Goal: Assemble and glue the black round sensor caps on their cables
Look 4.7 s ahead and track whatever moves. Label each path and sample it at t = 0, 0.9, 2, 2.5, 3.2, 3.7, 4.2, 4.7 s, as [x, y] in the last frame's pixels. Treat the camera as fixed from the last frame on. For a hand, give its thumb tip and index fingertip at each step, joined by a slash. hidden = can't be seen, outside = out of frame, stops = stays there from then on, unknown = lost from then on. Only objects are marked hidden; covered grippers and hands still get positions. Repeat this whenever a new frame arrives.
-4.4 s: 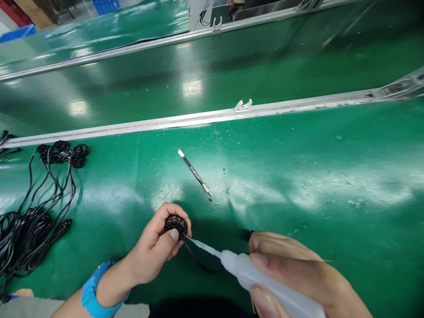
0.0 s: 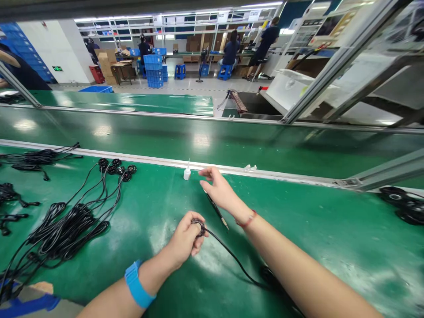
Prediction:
black stick tool with pale tips: [216, 209] [216, 209] [216, 209] [216, 209] [216, 209] [218, 206] [237, 222] [248, 230]
black cable with round sensor cap: [198, 227] [206, 246] [203, 239] [202, 234] [202, 229] [203, 228] [200, 228] [198, 228]
left hand: [203, 224]/[202, 221] [213, 251]/[213, 247] [215, 243]/[206, 233] [208, 249]/[204, 229] [215, 235]/[206, 222] [216, 240]/[204, 220] [209, 238]/[205, 221] [207, 235]/[203, 221]
right hand: [198, 183]/[199, 178] [217, 250]/[222, 259] [212, 248]/[214, 254] [211, 241]/[214, 250] [212, 239]/[214, 250] [224, 213]/[221, 212] [238, 227]/[226, 215] [235, 229]/[232, 230]

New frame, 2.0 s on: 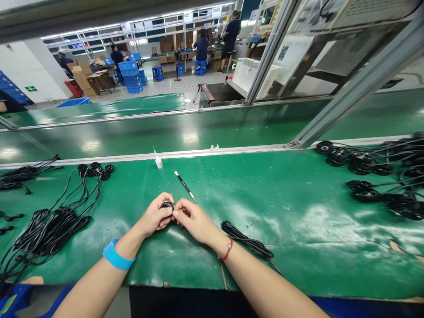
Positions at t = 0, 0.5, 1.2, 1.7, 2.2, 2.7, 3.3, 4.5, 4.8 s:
black stick tool with pale tips: [185, 185] [185, 185] [185, 185] [188, 183] [193, 188] [202, 192] [188, 208] stops
right hand: [174, 211]/[176, 216] [176, 209]/[178, 214] [177, 207]/[179, 215] [192, 188]/[190, 188] [191, 190]/[188, 186] [193, 194]/[193, 197] [180, 211]/[176, 208] [180, 207]/[178, 210] [177, 205]/[176, 211]

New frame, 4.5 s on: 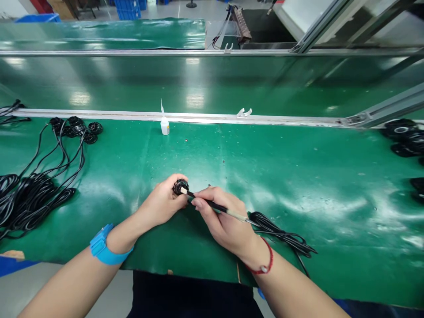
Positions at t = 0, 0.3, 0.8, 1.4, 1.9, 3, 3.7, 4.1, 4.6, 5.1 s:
black stick tool with pale tips: [213, 205] [211, 202] [227, 205] [207, 213] [210, 204] [225, 202] [208, 160] stops
right hand: [197, 199]/[194, 202] [192, 194]/[190, 202] [203, 195]/[200, 201] [192, 200]/[190, 208] [194, 198]/[191, 204] [207, 196]/[201, 199] [194, 201]/[194, 207] [194, 202]/[194, 208] [192, 203]/[191, 209] [219, 177]/[215, 182]

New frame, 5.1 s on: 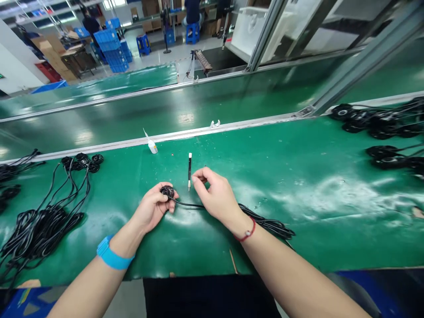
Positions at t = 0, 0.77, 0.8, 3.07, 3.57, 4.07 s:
black cable with round sensor cap: [167, 193] [201, 168] [207, 168] hidden hidden [270, 135]
left hand: [169, 198]/[172, 187] [209, 170]/[211, 168] [217, 164]/[218, 165] unknown
right hand: [195, 178]/[193, 182] [306, 227]/[295, 211] [317, 225]/[305, 209] unknown

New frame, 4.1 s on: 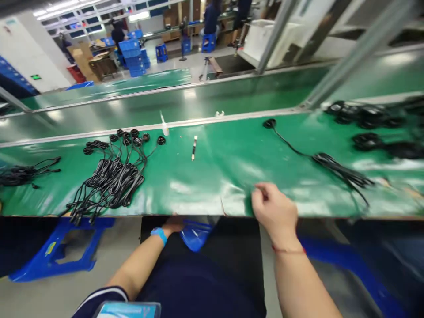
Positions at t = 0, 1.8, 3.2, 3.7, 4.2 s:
right hand: [257, 191]/[253, 188] [248, 184]/[250, 183] unknown

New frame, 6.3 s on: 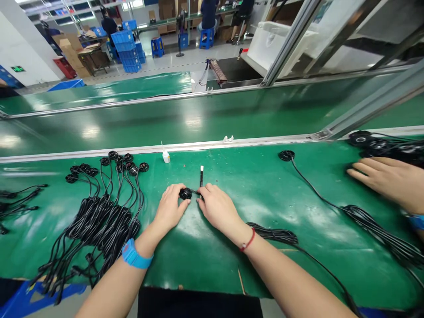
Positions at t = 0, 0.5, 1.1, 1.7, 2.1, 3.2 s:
black cable with round sensor cap: [185, 193] [185, 203] [184, 201] [184, 205] [186, 205] [188, 207]
right hand: [200, 199]/[197, 196] [198, 203]/[197, 207] [199, 208]/[191, 210] [202, 211]/[186, 203] [198, 213]/[187, 204] [199, 211]/[200, 216]

